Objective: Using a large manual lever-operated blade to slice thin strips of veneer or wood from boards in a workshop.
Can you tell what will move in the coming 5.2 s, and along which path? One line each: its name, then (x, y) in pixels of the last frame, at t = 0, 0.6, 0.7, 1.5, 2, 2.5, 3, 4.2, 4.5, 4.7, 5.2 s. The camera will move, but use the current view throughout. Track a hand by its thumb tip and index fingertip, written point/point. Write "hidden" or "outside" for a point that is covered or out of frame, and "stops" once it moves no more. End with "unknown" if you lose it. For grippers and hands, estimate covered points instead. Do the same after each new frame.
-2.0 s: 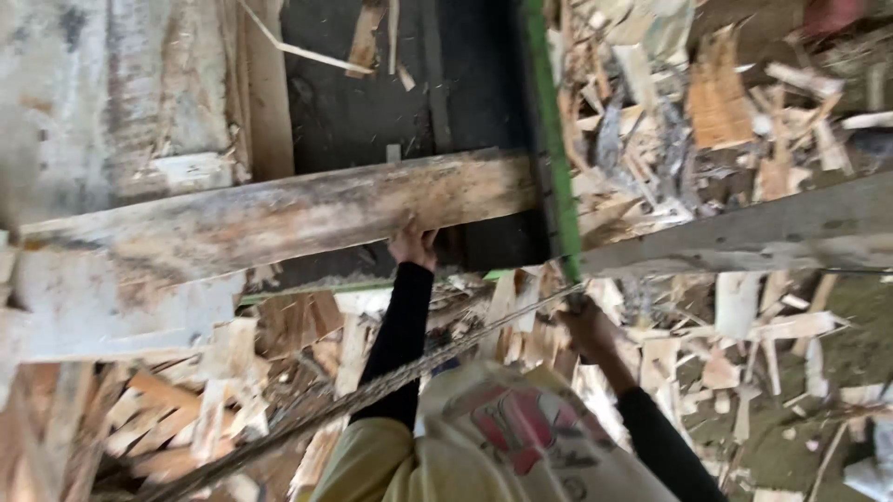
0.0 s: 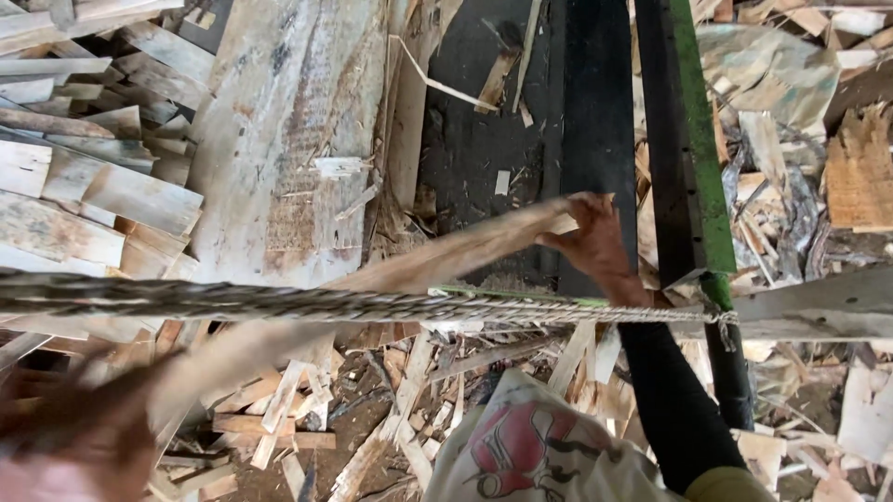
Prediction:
green lever blade with black handle: (691, 181) (691, 181) (691, 181) (678, 174) (668, 170) (660, 163) (631, 179) (729, 196) stops
brown veneer strip with tapered end: (377, 286) (562, 161) (572, 172) (593, 162) (593, 157) (589, 155) (590, 174) (594, 169) (600, 174) (598, 167) (593, 189)
right hand: (540, 236)/(558, 206) (568, 246)/(574, 249) (571, 253)/(584, 253) (666, 344)/(687, 337) (661, 336)/(679, 332) (659, 331)/(675, 331) (625, 350)/(639, 344) (593, 365)/(586, 350) (582, 373)/(594, 344) (592, 375)/(594, 350) (581, 364)/(590, 339)

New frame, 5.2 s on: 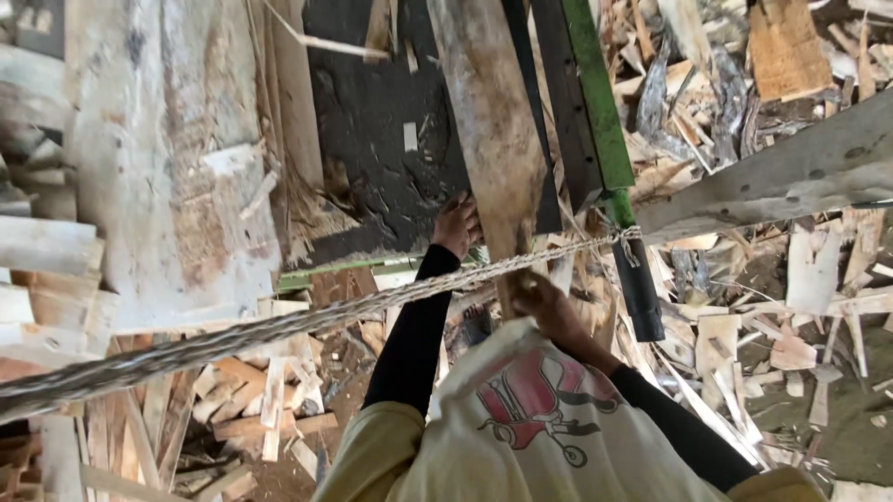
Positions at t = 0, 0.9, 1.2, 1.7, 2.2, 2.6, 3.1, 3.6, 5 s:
green lever blade with black handle: (597, 132) (597, 132) (597, 132) (597, 132) (559, 119) (548, 105) (554, 109) (553, 113) (568, 125)
brown veneer strip with tapered end: (495, 132) (494, 130) (496, 137) (496, 128) (497, 112) (500, 100) (500, 110) (502, 113) (490, 140)
left hand: (472, 203)/(467, 194) (498, 236)/(498, 223) (504, 212)/(498, 196) (515, 226)/(509, 231) (519, 206)/(508, 212) (521, 187)/(503, 181) (516, 184)/(506, 191) (518, 185)/(504, 189) (496, 223)/(497, 220)
right hand: (517, 305)/(522, 279) (504, 308)/(515, 261) (540, 290)/(535, 284) (548, 279)/(536, 289) (601, 287)/(606, 272) (591, 283)/(607, 257) (596, 278)/(605, 260) (591, 277)/(603, 258) (585, 281)/(599, 275)

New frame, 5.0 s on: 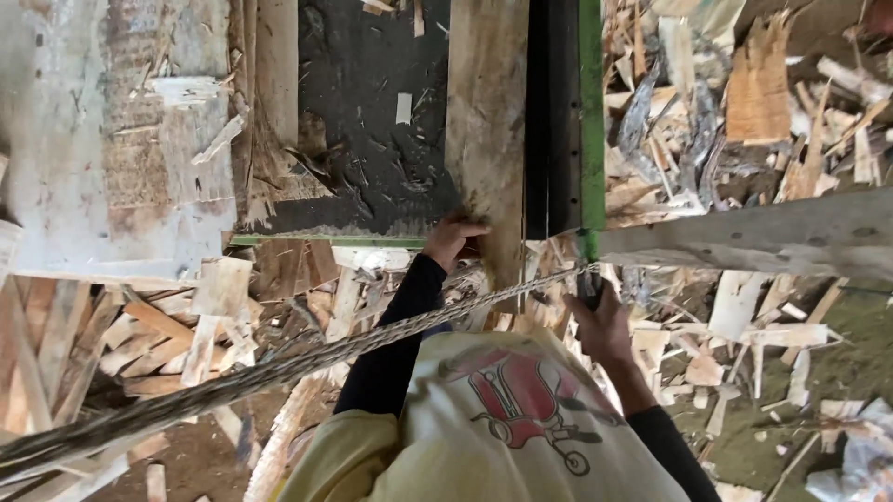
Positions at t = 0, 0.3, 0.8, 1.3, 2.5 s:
green lever blade with black handle: (582, 139) (592, 160) (592, 160) (592, 160) (590, 139)
brown veneer strip with tapered end: (487, 132) (479, 151) (479, 163) (457, 143) (321, 188)
left hand: (483, 226)/(483, 220) (483, 252)/(485, 252) (440, 174)/(443, 183) (458, 194)/(457, 189) (429, 201)/(428, 192)
right hand: (569, 299)/(583, 292) (581, 294)/(561, 293) (537, 307)/(521, 294) (582, 288)/(568, 280) (579, 305)/(608, 262)

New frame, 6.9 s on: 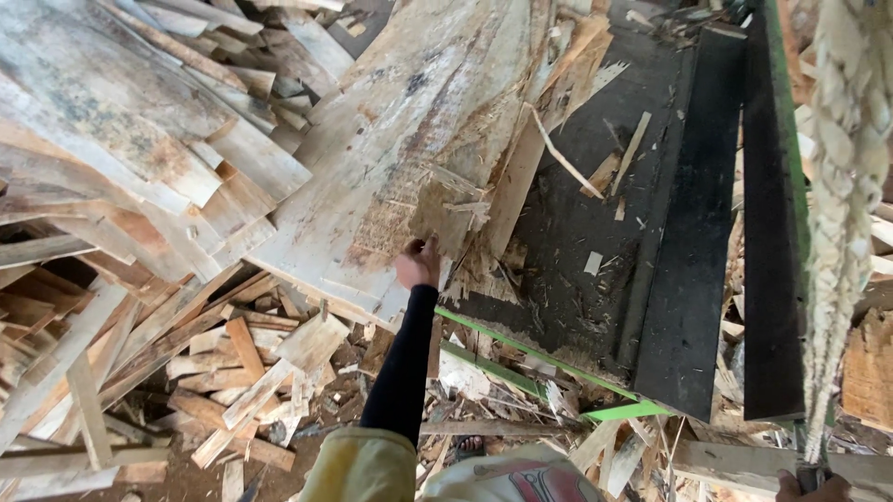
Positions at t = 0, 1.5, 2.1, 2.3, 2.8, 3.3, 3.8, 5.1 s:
green lever blade with black handle: (781, 237) (846, 286) (846, 286) (846, 286) outside outside (858, 275) outside
narrow pale veneer strip with pointed tip: hidden (598, 279) (661, 273) (697, 285) (724, 293) (711, 278) (699, 284) (677, 236)
wide brown-speckled veneer sheet: (453, 139) (430, 200) (482, 189) stops
left hand: (432, 238)/(421, 244) (473, 275)/(447, 245) (622, 369)/(613, 344) (659, 389)/(634, 355) (676, 433)/(657, 388) (676, 387)/(669, 368) (667, 371)/(653, 336) (649, 363)/(625, 326)
right hand: (782, 470)/(835, 484) (611, 416)/(607, 420) (645, 417)/(658, 404) (688, 447)/(673, 437) outside/(810, 468) (859, 482)/(867, 482) (787, 462)/(800, 447) (807, 462)/(820, 450)

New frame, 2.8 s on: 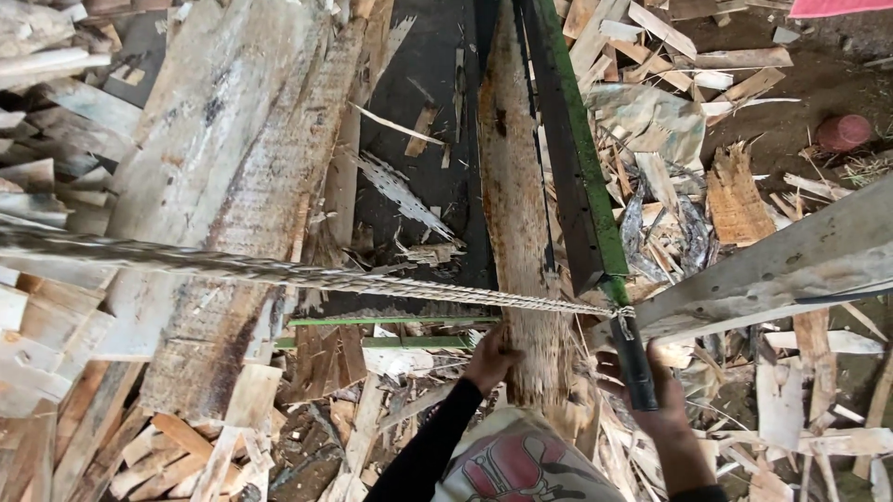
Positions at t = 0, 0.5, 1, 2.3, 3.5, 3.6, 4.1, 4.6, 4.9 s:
green lever blade with black handle: (586, 188) (578, 175) (564, 174) (587, 179) (604, 182) (604, 183) (598, 206) (599, 212) (598, 203)
narrow pale veneer strip with pointed tip: (522, 216) (521, 203) (529, 207) (483, 176) (461, 225) (456, 225) (464, 208) (466, 242) (500, 231)
left hand: (523, 355)/(505, 321) (526, 310)/(521, 295) (529, 294)/(512, 268) (504, 298)/(474, 274) (435, 395)/(425, 366) (428, 404)/(411, 377) (454, 336)/(455, 320) (468, 335)/(462, 313) (490, 327)/(486, 319)
right hand: (632, 364)/(619, 337) (616, 345)/(628, 340) (598, 342)/(610, 322) (594, 341)/(610, 323) (624, 340)/(624, 331) (619, 335)/(630, 336) (609, 335)/(623, 334) stops

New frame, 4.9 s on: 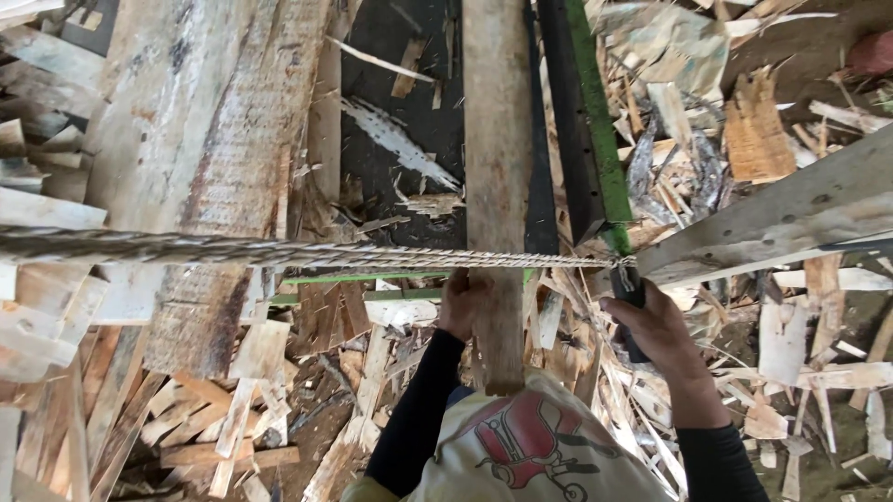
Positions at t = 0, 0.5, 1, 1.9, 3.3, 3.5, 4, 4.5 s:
green lever blade with black handle: (597, 153) (583, 136) (575, 132) (574, 155) (600, 172) (596, 170) (603, 165) (575, 175)
narrow pale veneer strip with pointed tip: (497, 181) (518, 157) (523, 148) (529, 160) (349, 137) (342, 168) (334, 228) (331, 210)
left hand: (485, 283)/(481, 275) (500, 256)/(500, 233) (522, 220)/(499, 190) (527, 219)/(505, 185) (482, 188)/(485, 192) (486, 194)/(493, 192) (470, 211)/(466, 212) (464, 210)/(473, 208)
right hand: (606, 302)/(613, 297) (599, 311)/(617, 275) (591, 307)/(607, 275) (579, 307)/(596, 292) (605, 307)/(623, 292) (604, 307)/(625, 285) (624, 305)/(643, 286) (585, 313)/(603, 304)

